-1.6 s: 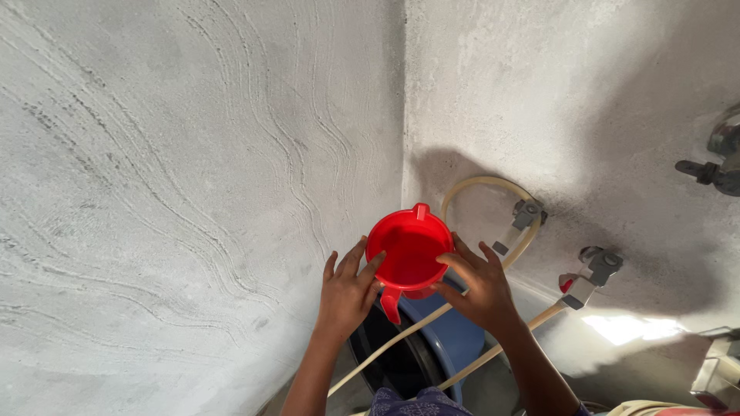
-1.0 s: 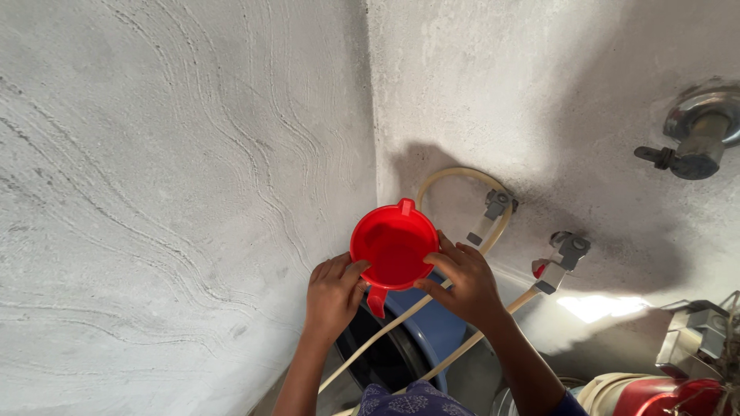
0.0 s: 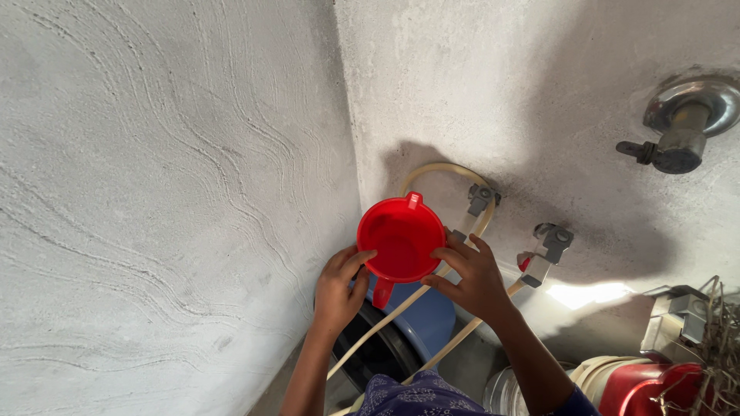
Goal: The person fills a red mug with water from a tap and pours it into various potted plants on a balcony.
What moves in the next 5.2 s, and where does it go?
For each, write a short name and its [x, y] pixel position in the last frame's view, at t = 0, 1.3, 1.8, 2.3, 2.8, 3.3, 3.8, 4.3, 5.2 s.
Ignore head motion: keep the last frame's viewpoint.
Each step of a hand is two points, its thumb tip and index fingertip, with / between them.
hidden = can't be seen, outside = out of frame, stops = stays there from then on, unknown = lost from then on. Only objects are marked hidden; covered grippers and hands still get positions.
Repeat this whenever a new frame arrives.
red plastic mug: [400, 239] [409, 240] [434, 254] [439, 246] [443, 245] [445, 249] [442, 253] [440, 259] [446, 255]
left hand: [364, 268]/[372, 249] [390, 249]/[381, 246] [415, 264]/[405, 263] [419, 254]/[409, 252] [423, 252]/[414, 251] [424, 253]/[416, 252] [421, 257]/[414, 255] [421, 263]/[413, 263] [427, 262]/[418, 259]
right hand: [423, 283]/[433, 257] [468, 205]/[494, 184] [462, 206]/[482, 197] [483, 212]/[479, 193] [488, 209]/[476, 184] [487, 209]/[475, 188] [489, 208]/[504, 198] [472, 238]/[510, 194] [460, 229]/[510, 197]

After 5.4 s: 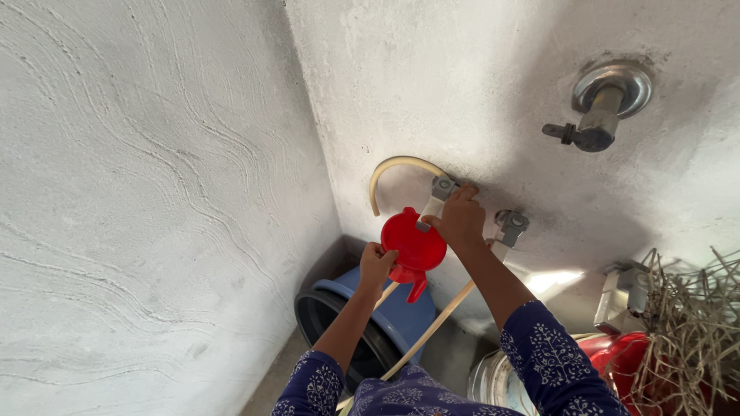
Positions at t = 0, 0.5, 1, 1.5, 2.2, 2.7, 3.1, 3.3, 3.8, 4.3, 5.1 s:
right hand: [423, 221]/[468, 184] [423, 221]/[467, 183] [425, 220]/[467, 185] [425, 220]/[467, 184] [423, 222]/[467, 183] [424, 222]/[462, 181] [423, 223]/[463, 183] [424, 223]/[462, 182] [423, 222]/[458, 179] [416, 229]/[446, 174] [418, 226]/[430, 179]

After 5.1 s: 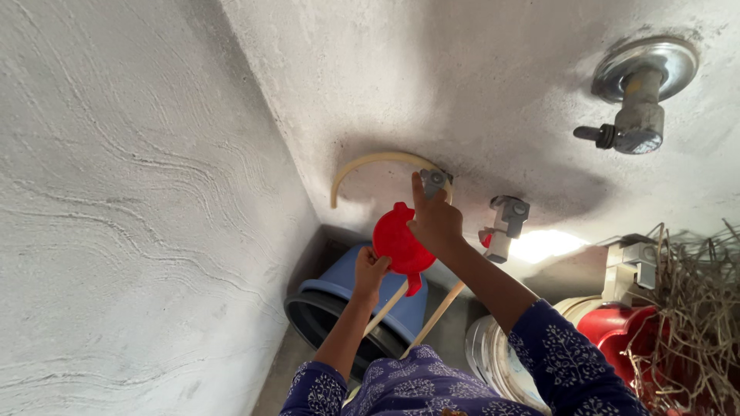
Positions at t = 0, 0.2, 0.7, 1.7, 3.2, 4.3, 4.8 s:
red plastic mug: [404, 242] [401, 243] [351, 289] outside outside outside outside
left hand: [388, 259]/[381, 254] [384, 261]/[377, 257] [331, 311]/[322, 309] outside outside outside unknown
right hand: [411, 225]/[418, 173] [411, 224]/[421, 172] [410, 227]/[419, 173] [294, 414]/[297, 413] outside outside outside

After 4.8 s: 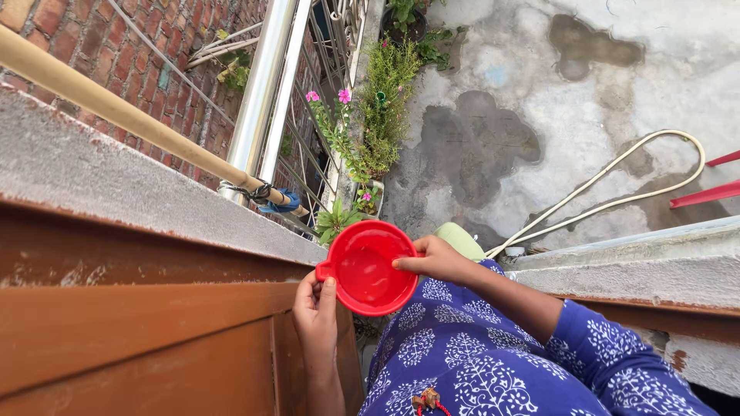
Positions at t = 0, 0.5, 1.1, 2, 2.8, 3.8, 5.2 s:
red plastic mug: [372, 268] [372, 234] [450, 121] outside outside outside outside
left hand: [329, 280]/[330, 269] [328, 249]/[330, 237] [410, 129]/[413, 124] outside outside outside outside
right hand: [397, 261]/[399, 265] [398, 229]/[400, 235] [475, 115]/[472, 122] outside outside outside outside

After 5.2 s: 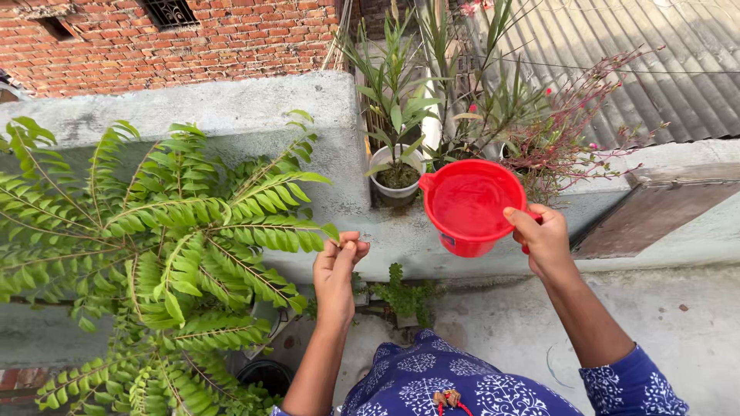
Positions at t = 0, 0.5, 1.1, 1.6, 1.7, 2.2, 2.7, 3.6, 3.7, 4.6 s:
red plastic mug: [473, 208] [446, 195] [446, 201] [448, 193] [449, 189] [454, 175] [451, 178] [449, 181] [448, 182] [445, 193]
left hand: [348, 244]/[354, 237] [407, 205]/[411, 213] [419, 206]/[418, 212] [409, 239]/[412, 234] [391, 247]/[393, 242] [347, 276]/[348, 270] [344, 278]/[347, 273] [428, 259]/[424, 232] [440, 240]/[426, 220] [420, 236]/[427, 224]
right hand: [509, 212]/[515, 220] [472, 191]/[479, 204] [470, 190]/[480, 206] [478, 179]/[489, 196] [480, 173]/[491, 190] [484, 156]/[494, 173] [482, 158]/[492, 176] [478, 162]/[487, 179] [477, 162]/[485, 179] [476, 174]/[486, 193]

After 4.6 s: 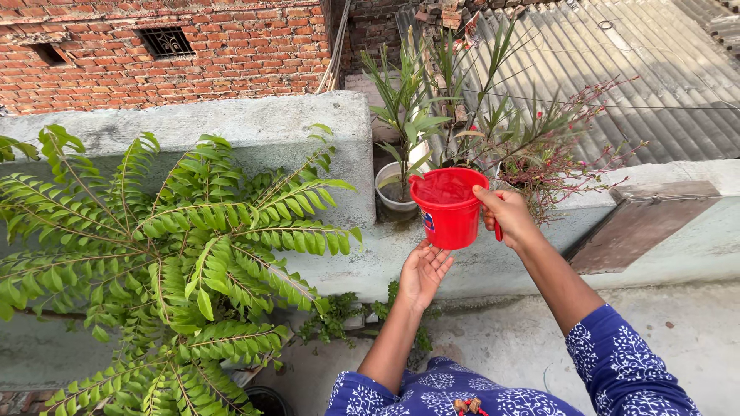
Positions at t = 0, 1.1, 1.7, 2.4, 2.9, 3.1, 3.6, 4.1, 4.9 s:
red plastic mug: [450, 206] [446, 210] [447, 211] [474, 222] [505, 221] [514, 218] [516, 210] [512, 207] [511, 206]
left hand: [427, 248]/[432, 237] [421, 250]/[428, 245] [421, 251]/[430, 244] [442, 256]/[451, 247] [449, 258]/[452, 244] [431, 254]/[435, 238] [427, 256]/[430, 241] [429, 264]/[434, 246] [424, 263]/[428, 244]
right hand: [479, 188]/[489, 206] [473, 191]/[484, 209] [473, 193]/[484, 211] [505, 227]/[510, 239] [536, 222]/[544, 235] [546, 219]/[553, 232] [547, 201]/[557, 217] [540, 195]/[548, 210] [537, 191]/[546, 208]

